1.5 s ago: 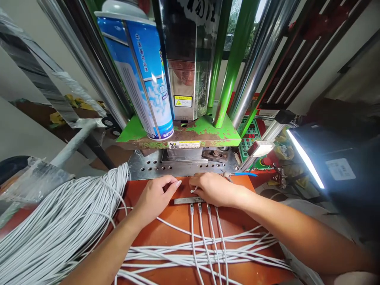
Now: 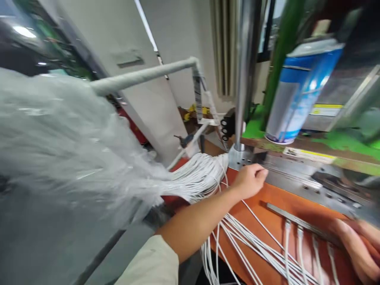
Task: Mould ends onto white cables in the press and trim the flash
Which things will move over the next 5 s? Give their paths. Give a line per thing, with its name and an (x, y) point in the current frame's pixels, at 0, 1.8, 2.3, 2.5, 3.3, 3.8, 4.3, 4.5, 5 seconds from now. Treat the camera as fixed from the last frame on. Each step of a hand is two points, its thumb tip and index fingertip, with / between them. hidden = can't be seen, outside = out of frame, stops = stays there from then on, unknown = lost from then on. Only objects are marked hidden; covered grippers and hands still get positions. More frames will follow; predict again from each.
metal jig bar with four pins: hidden hidden hidden hidden hidden (296, 145) (291, 142) (296, 143) (288, 189)
white plastic moulding runner: hidden hidden hidden hidden hidden hidden hidden (289, 146) (280, 195)
left hand: (266, 171)/(266, 179) (256, 163)/(254, 170) (259, 167)/(254, 177) (260, 168)/(255, 178) (261, 168)/(256, 176) (260, 168)/(258, 174) (260, 167)/(257, 174) (259, 165)/(256, 172) (261, 167)/(261, 169)

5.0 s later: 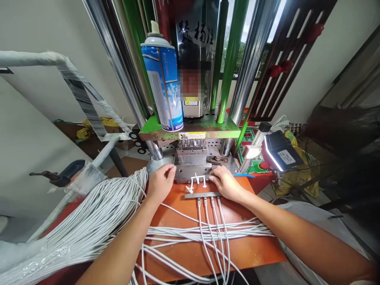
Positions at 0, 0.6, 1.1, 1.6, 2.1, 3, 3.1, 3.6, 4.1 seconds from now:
white plastic moulding runner: (197, 183) (178, 196) (174, 203) (174, 203) (174, 203) (177, 198) stops
left hand: (175, 169)/(177, 170) (180, 172)/(182, 175) (173, 156)/(172, 151) unknown
right hand: (211, 176)/(211, 180) (189, 180)/(182, 180) (194, 146)/(193, 146) (212, 130)/(213, 131) (202, 127)/(201, 128) (198, 164)/(201, 162) (200, 148)/(205, 144) (192, 139)/(196, 131) unknown

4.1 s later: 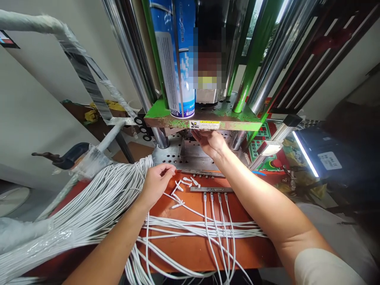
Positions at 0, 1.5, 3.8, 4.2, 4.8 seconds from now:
bunch of four white cables: (218, 217) (218, 217) (218, 217) (218, 217) (212, 223)

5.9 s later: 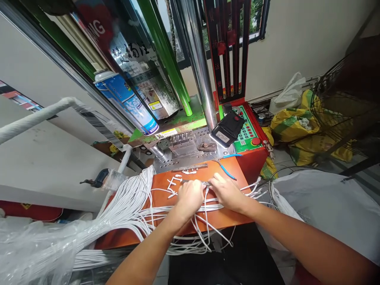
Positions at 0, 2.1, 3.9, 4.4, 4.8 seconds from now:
bunch of four white cables: (201, 209) (188, 164) (186, 159) stops
left hand: (202, 186)/(199, 191) (180, 146)/(184, 143) unknown
right hand: (212, 186)/(211, 187) (185, 137)/(183, 136) unknown

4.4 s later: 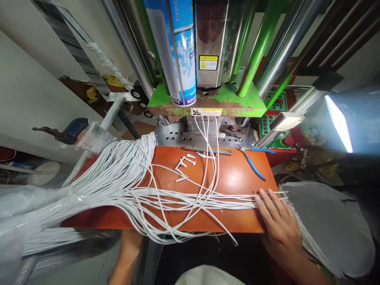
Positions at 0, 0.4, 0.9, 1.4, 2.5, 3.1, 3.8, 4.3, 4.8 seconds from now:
bunch of four white cables: hidden hidden hidden hidden hidden (202, 184) (223, 218) (237, 196) (220, 179)
right hand: (270, 221)/(257, 198) (261, 223)/(258, 197) (199, 163)/(195, 160) (193, 161)/(197, 158) (274, 229)/(269, 219) (213, 186)/(217, 191) (257, 210)/(257, 223) (256, 187)/(257, 192) (228, 155)/(221, 149)

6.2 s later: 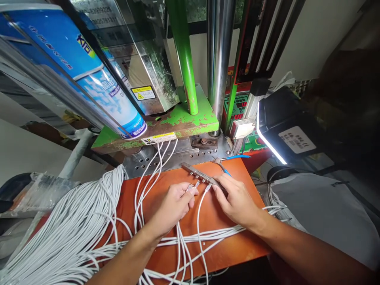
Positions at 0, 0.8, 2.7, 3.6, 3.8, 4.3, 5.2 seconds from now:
metal jig bar with four pins: hidden hidden hidden hidden hidden (177, 129) (186, 177)
metal jig bar with four pins: (202, 177) (201, 180) (200, 180) (197, 196) stops
bunch of four white cables: (152, 166) (152, 166) (152, 166) (152, 166) (169, 147) (170, 158) (173, 220)
bunch of four white cables: (187, 212) (189, 213) (186, 215) (198, 223) stops
left hand: (200, 187)/(198, 196) (204, 188)/(202, 196) (191, 181)/(187, 191) (169, 159)/(162, 161) (177, 152)/(166, 150) (175, 151)/(178, 151) (178, 216)/(185, 229)
right hand: (215, 186)/(212, 187) (215, 192)/(214, 196) (216, 189)/(215, 192) (199, 166)/(197, 153) (185, 124)/(185, 125) (191, 126)/(188, 128) (203, 175)/(204, 182)

